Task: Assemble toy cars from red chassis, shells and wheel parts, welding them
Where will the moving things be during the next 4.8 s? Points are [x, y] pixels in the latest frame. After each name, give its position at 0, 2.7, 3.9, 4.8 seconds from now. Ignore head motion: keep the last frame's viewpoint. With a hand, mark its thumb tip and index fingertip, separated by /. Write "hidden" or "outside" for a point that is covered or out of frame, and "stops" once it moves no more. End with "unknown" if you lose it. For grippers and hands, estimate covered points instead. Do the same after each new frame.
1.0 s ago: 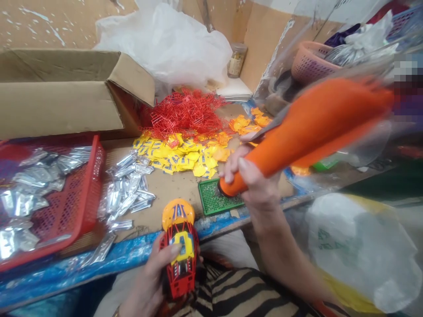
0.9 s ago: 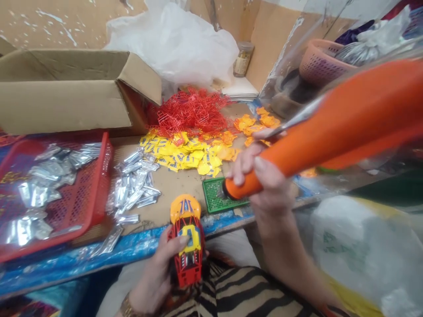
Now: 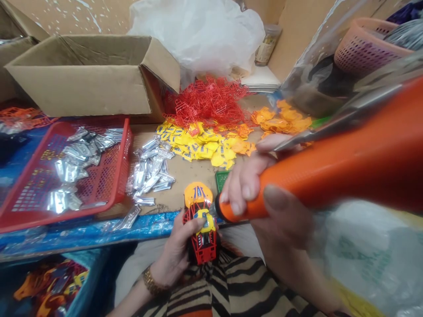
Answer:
red, orange and yellow toy car: [201, 223] [203, 248] [204, 244] [199, 211]
orange electric screwdriver: hidden [358, 130] [301, 134] [376, 149]
left hand: [205, 217]/[205, 210] [198, 285]/[208, 234] [199, 267]/[212, 236] [201, 213]/[208, 204]

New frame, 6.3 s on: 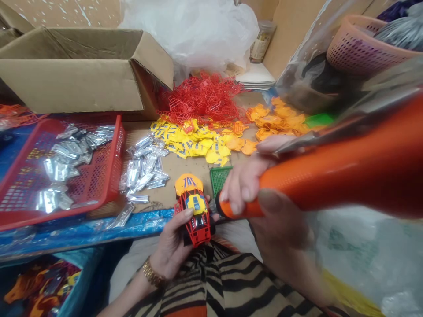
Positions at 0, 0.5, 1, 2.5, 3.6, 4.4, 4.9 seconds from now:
red, orange and yellow toy car: [194, 210] [192, 210] [192, 211] [190, 217] stops
orange electric screwdriver: [334, 172] [331, 174] [328, 175] [302, 136] [336, 158] [319, 172] [323, 182]
left hand: [194, 209]/[200, 198] [196, 209]/[199, 198] [193, 209]/[197, 201] [185, 213]/[199, 199] [184, 208]/[196, 202] [188, 207]/[184, 207] [188, 204]/[181, 217]

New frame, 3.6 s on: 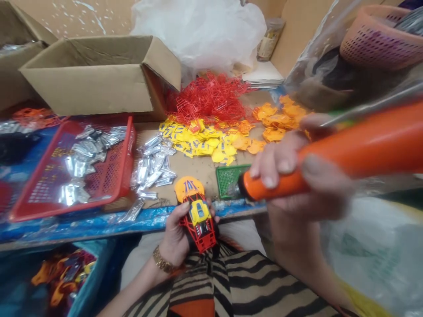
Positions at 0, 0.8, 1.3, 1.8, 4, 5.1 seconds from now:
red, orange and yellow toy car: [197, 214] [195, 212] [196, 213] [196, 213] [130, 241] [144, 230]
orange electric screwdriver: [344, 154] [324, 166] [328, 177] [328, 172] [284, 108] [284, 108]
left hand: [191, 204]/[202, 199] [194, 203]/[191, 203] [194, 201]/[187, 212] [196, 202]/[194, 206] [111, 243]/[144, 212] [129, 244]/[141, 210]
right hand: [299, 158]/[311, 132] [248, 194]/[251, 150] [248, 201]/[236, 197] [240, 197]/[239, 177] [237, 167]/[244, 164] [174, 190]/[172, 186]

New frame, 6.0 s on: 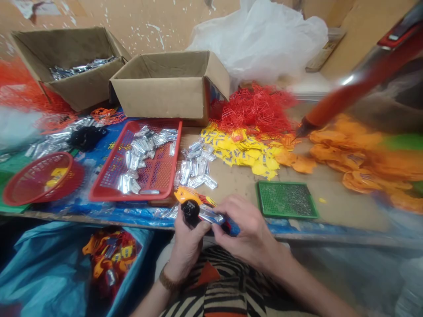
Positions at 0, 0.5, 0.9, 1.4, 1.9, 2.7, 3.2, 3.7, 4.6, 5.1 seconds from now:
red, orange and yellow toy car: [197, 208] [199, 211] [201, 209] [204, 209] [211, 211] [217, 216] [215, 214] [212, 209] [215, 208] [216, 207]
silver toy car side piece: [210, 216] [213, 218] [213, 219] [213, 216] [217, 221] [221, 220] [221, 218] [219, 216] [221, 212] [223, 211]
left hand: [209, 218]/[196, 201] [211, 221]/[196, 201] [210, 218]/[200, 204] [213, 213]/[207, 204] [214, 217]/[213, 205] [218, 215]/[217, 205] [220, 213]/[215, 204] [217, 209]/[210, 201] [220, 208]/[209, 199] [222, 209]/[210, 198]
right hand: [220, 221]/[212, 216] [224, 225]/[216, 220] [222, 226]/[216, 222] [222, 228]/[219, 228] [224, 230]/[220, 216] [229, 234]/[221, 204] [228, 228]/[231, 211] [229, 228]/[231, 229] [230, 226]/[235, 224] [233, 222]/[237, 222]

